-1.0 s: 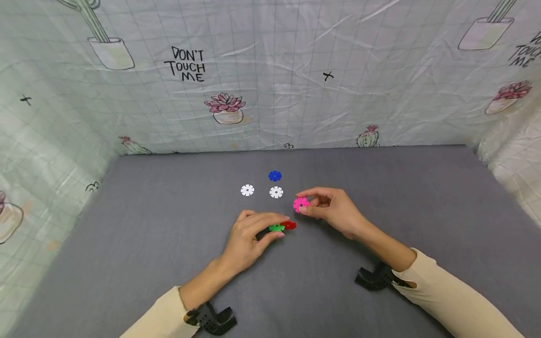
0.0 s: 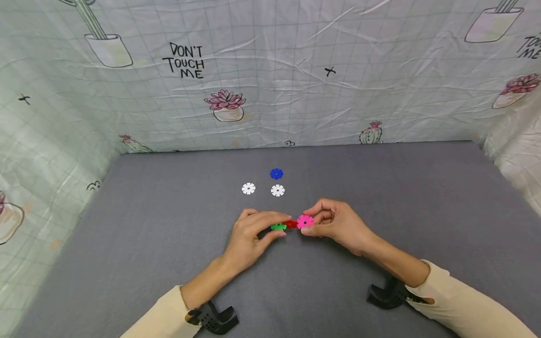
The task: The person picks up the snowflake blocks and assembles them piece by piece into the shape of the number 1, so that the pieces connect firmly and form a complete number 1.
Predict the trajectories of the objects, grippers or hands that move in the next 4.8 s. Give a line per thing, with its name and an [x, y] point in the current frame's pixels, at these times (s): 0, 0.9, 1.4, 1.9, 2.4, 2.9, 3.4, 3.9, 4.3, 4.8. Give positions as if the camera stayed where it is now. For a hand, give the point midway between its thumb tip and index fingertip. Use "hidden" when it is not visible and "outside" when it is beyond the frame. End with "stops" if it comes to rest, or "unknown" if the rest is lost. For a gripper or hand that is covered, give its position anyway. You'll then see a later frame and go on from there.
pink snowflake block: [305, 223] [303, 227] [301, 227] [297, 222] [293, 227] [289, 234] stops
multicolored chain of snowflake blocks: [277, 227] [281, 232] [280, 231] [275, 226] [271, 229] [268, 234] stops
right hand: [302, 224] [299, 231] [298, 230] [301, 216] [299, 223] [295, 229] [294, 229] [295, 228] [297, 221] [294, 196]

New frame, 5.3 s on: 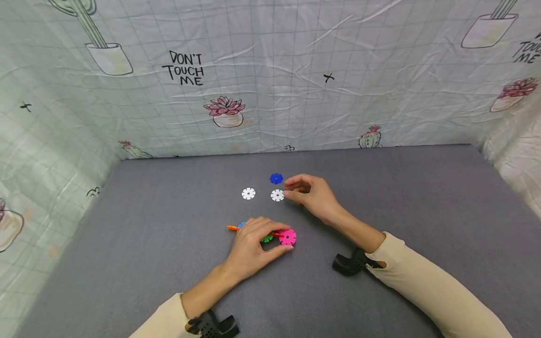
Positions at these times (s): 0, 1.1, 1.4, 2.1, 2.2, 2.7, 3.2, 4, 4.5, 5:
white snowflake block: [277, 195] [279, 196] [278, 195] [289, 196] [290, 198] [302, 213] [306, 233] [301, 236] stops
right hand: [283, 190] [273, 194] [272, 194] [284, 194] [286, 196] [299, 211] [304, 230] [301, 236] [302, 242] [304, 244]

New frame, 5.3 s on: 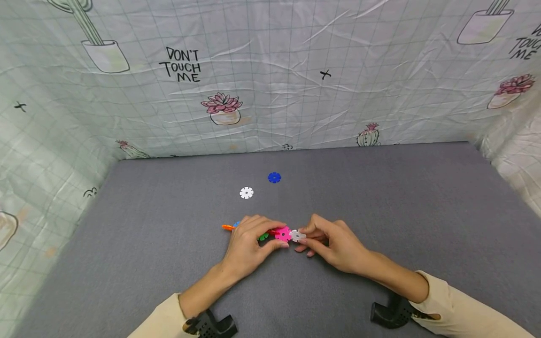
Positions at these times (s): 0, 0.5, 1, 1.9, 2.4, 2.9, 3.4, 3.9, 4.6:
multicolored chain of snowflake blocks: [263, 237] [263, 238] [264, 238] [261, 234] [233, 228] stops
right hand: [303, 242] [302, 245] [301, 248] [299, 232] [293, 237] [296, 221] [271, 196] [248, 196] [247, 196]

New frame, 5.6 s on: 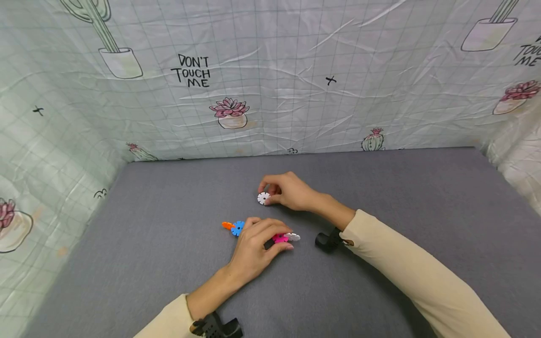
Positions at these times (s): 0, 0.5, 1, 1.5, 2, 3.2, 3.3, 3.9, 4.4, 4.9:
white snowflake block: [264, 198] [290, 197] [307, 220] [307, 237] [306, 237] [302, 241] [302, 239] [299, 233] [297, 235] [293, 239]
right hand: [260, 198] [290, 200] [302, 220] [305, 235] [302, 234] [298, 235] [298, 233] [300, 226] [299, 229] [298, 231]

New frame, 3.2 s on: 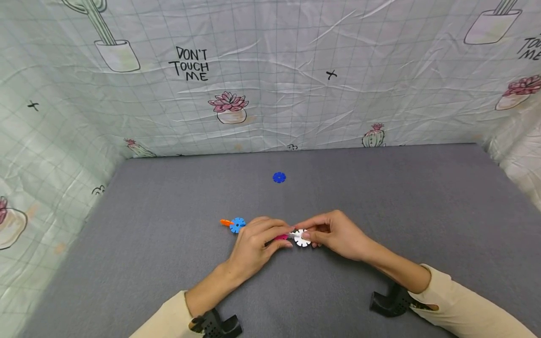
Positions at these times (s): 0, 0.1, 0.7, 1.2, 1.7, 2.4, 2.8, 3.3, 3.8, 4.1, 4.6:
pink snowflake block: [282, 237] [281, 235] [277, 232] [276, 234] [273, 237] stops
white snowflake block: [292, 235] [291, 234] [288, 228] [286, 229] [282, 234] stops
white snowflake block: [302, 238] [302, 235] [299, 230] [297, 231] [293, 236] stops
right hand: [298, 232] [298, 230] [300, 223] [299, 225] [298, 228] [296, 228] [300, 209] [288, 183] [280, 176] stops

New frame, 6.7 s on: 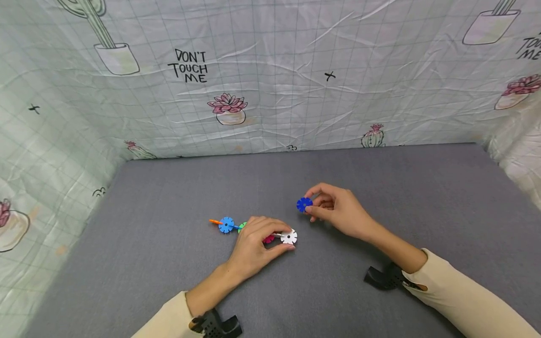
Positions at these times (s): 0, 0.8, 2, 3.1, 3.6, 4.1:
pink snowflake block: [270, 238] [268, 238] [267, 239] [266, 236] [264, 231] [266, 227]
white snowflake block: [289, 238] [287, 235] [287, 235] [285, 233] [286, 228] [287, 226]
dark blue snowflake block: [304, 205] [304, 230] [300, 236] [296, 231] [298, 227] [298, 224]
multicolored chain of snowflake blocks: [228, 225] [227, 225] [225, 225] [225, 226] [242, 224] [240, 226]
left hand: [291, 240] [290, 238] [288, 241] [287, 236] [264, 217] [233, 221]
right hand: [305, 205] [303, 230] [299, 242] [294, 234] [295, 228] [297, 224]

